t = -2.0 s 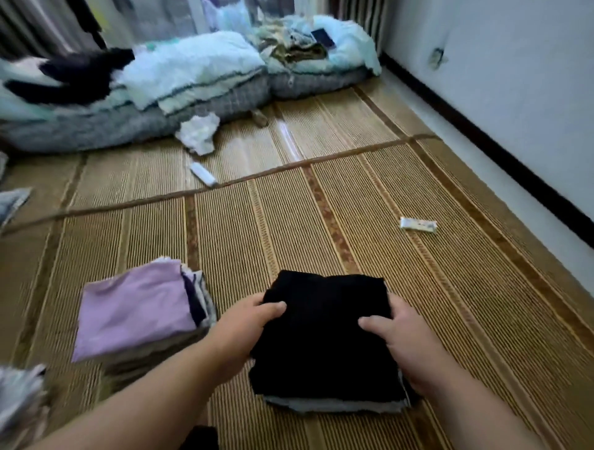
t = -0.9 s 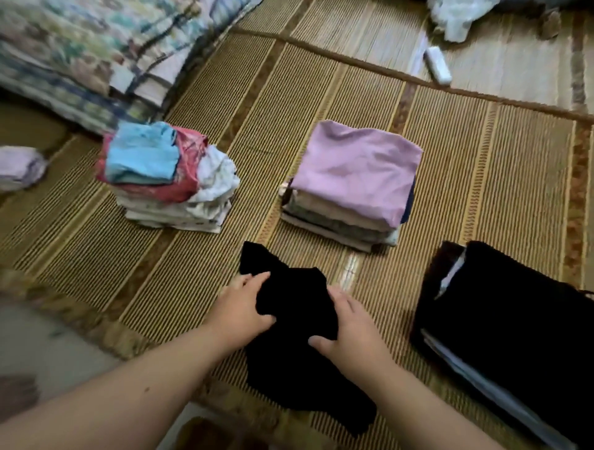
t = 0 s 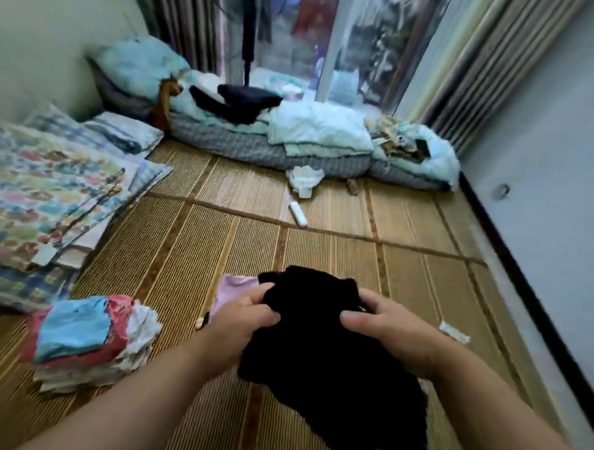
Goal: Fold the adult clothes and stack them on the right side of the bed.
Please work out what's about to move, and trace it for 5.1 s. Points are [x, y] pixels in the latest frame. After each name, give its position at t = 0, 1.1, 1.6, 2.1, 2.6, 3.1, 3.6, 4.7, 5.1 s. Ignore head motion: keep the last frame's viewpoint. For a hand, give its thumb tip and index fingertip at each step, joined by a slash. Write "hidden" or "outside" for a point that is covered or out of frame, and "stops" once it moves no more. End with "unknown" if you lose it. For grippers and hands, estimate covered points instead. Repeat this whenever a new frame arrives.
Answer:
black T-shirt: [329, 357] hidden hidden hidden outside outside outside outside outside
left hand: [277, 322]/[287, 314] outside outside outside outside outside outside outside outside

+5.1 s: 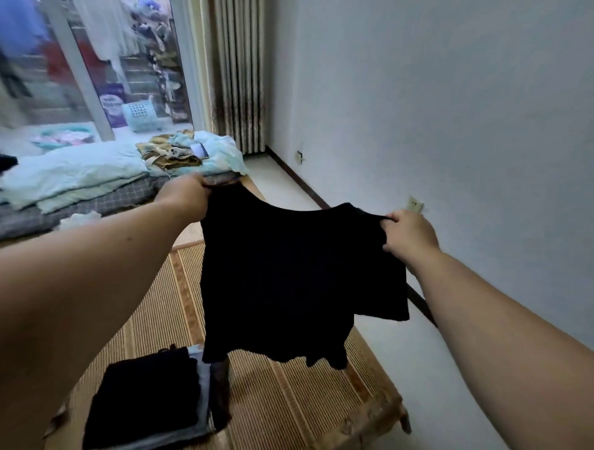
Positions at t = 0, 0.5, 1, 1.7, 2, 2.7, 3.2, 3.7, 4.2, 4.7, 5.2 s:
black T-shirt: [288, 278] [300, 279] [297, 374] [298, 381] [299, 373] [297, 377] [297, 366] [296, 382] [290, 384] [302, 381] [317, 372]
left hand: [207, 191]/[207, 190] [224, 290]/[223, 279] outside [233, 397]/[231, 407] [219, 384]/[221, 401] [244, 449]/[273, 413] [272, 424]/[278, 419] [254, 376]/[260, 384] [255, 386]/[225, 379] [253, 386]/[260, 378] [306, 355]/[308, 350]
right hand: [381, 219]/[376, 226] [375, 279]/[367, 271] [359, 439]/[354, 433] [370, 389]/[375, 389] [365, 382]/[374, 388] [346, 449]/[319, 415] [335, 418]/[331, 412] [338, 359]/[336, 363] [320, 393]/[323, 371] [251, 422]/[270, 380] [320, 388]/[314, 376]

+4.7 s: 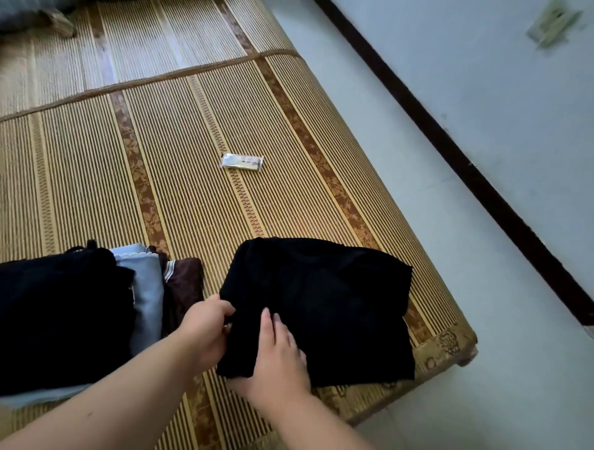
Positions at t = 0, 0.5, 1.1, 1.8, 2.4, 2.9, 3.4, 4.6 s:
black T-shirt: [320, 311] [353, 312] [346, 301] [337, 320] [244, 319] outside [32, 323] [82, 320]
stack of dark and grey folded clothes: [148, 299] [148, 299] [148, 299] [148, 299] [148, 299] [148, 299] [148, 299] [57, 395]
left hand: [236, 314]/[249, 301] [334, 281]/[341, 275] [341, 356]/[339, 303] [307, 311]/[284, 274] [152, 359]/[148, 304] outside [5, 326]/outside [14, 321]/[47, 311]
right hand: [231, 367]/[268, 303] [355, 333]/[344, 308] [391, 340]/[396, 334] [373, 318]/[386, 292] [311, 299]/[307, 273] [36, 308]/[41, 290] [56, 299]/[95, 256] [107, 310]/[149, 292]

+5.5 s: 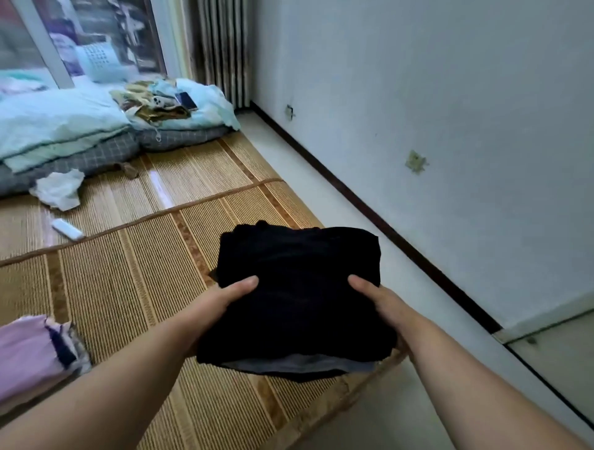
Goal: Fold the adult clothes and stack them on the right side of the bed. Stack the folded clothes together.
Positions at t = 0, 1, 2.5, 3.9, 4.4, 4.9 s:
black T-shirt: [299, 292] [426, 206] [262, 148] [225, 157] [218, 151] [218, 151]
stack of dark and grey folded clothes: [297, 364] [450, 247] [286, 168] [244, 173] [227, 164] [227, 164]
left hand: [256, 280]/[257, 288] [472, 165]/[442, 185] [270, 100]/[270, 109] [230, 118]/[212, 121] [291, 97]/[271, 79] [383, 172]/[363, 161]
right hand: [345, 278]/[337, 279] [516, 163]/[491, 181] [296, 90]/[289, 108] [238, 110]/[234, 111] [293, 100]/[273, 80] [374, 156]/[359, 143]

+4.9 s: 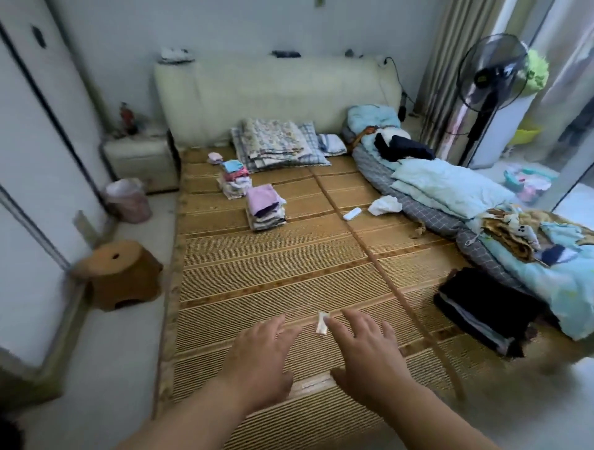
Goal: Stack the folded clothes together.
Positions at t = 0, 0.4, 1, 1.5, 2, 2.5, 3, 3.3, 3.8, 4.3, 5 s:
pink-topped stack of folded clothes: [265, 204] [265, 204] [265, 204] [265, 204] [265, 204] [265, 204] [263, 205] [264, 207] [262, 207] [254, 193] [135, 238]
left hand: [294, 367]/[299, 316] [69, 395]/[83, 341] outside [44, 240]/[65, 211] [163, 174]/[178, 158] [226, 174]/[240, 170] [262, 201]/[264, 193] [262, 199]/[268, 207] [264, 196]/[263, 209] [255, 179]/[262, 190] [146, 213]/[164, 235]
right hand: [327, 363]/[324, 307] [115, 381]/[110, 325] outside [77, 236]/[88, 208] [179, 181]/[191, 161] [236, 182]/[251, 176] [262, 202]/[279, 220] [265, 208]/[275, 212] [264, 207]/[266, 216] [259, 191]/[262, 206] [117, 227]/[155, 264]

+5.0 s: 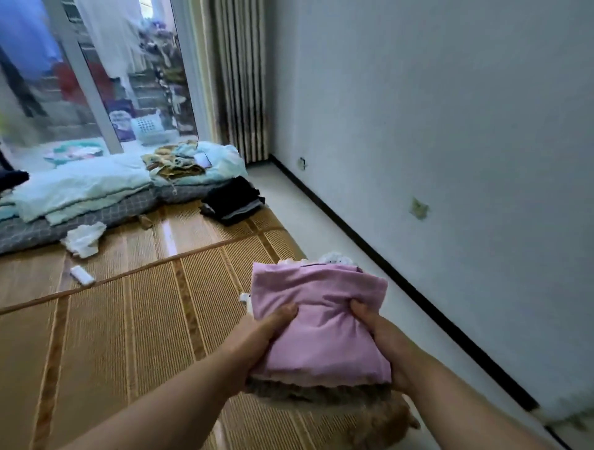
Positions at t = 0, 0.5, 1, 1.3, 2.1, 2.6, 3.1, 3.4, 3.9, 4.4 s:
pink-topped stack of folded clothes: [320, 327] [421, 278] [424, 223] [435, 194] [365, 169] [296, 161] [260, 183] [252, 209] [250, 215] [265, 160]
left hand: [297, 301]/[297, 308] [415, 255]/[395, 272] [420, 204]/[403, 223] [436, 180]/[420, 200] [362, 159]/[352, 181] [290, 149]/[285, 166] [253, 170]/[249, 184] [242, 196]/[239, 211] [241, 207]/[231, 220] [253, 152]/[231, 145]
right hand: [343, 303]/[331, 311] [446, 246]/[426, 267] [444, 195]/[422, 218] [438, 177]/[430, 189] [370, 148]/[358, 170] [299, 153]/[295, 163] [268, 179]/[263, 183] [259, 203]/[254, 209] [256, 205]/[255, 208] [251, 153]/[233, 140]

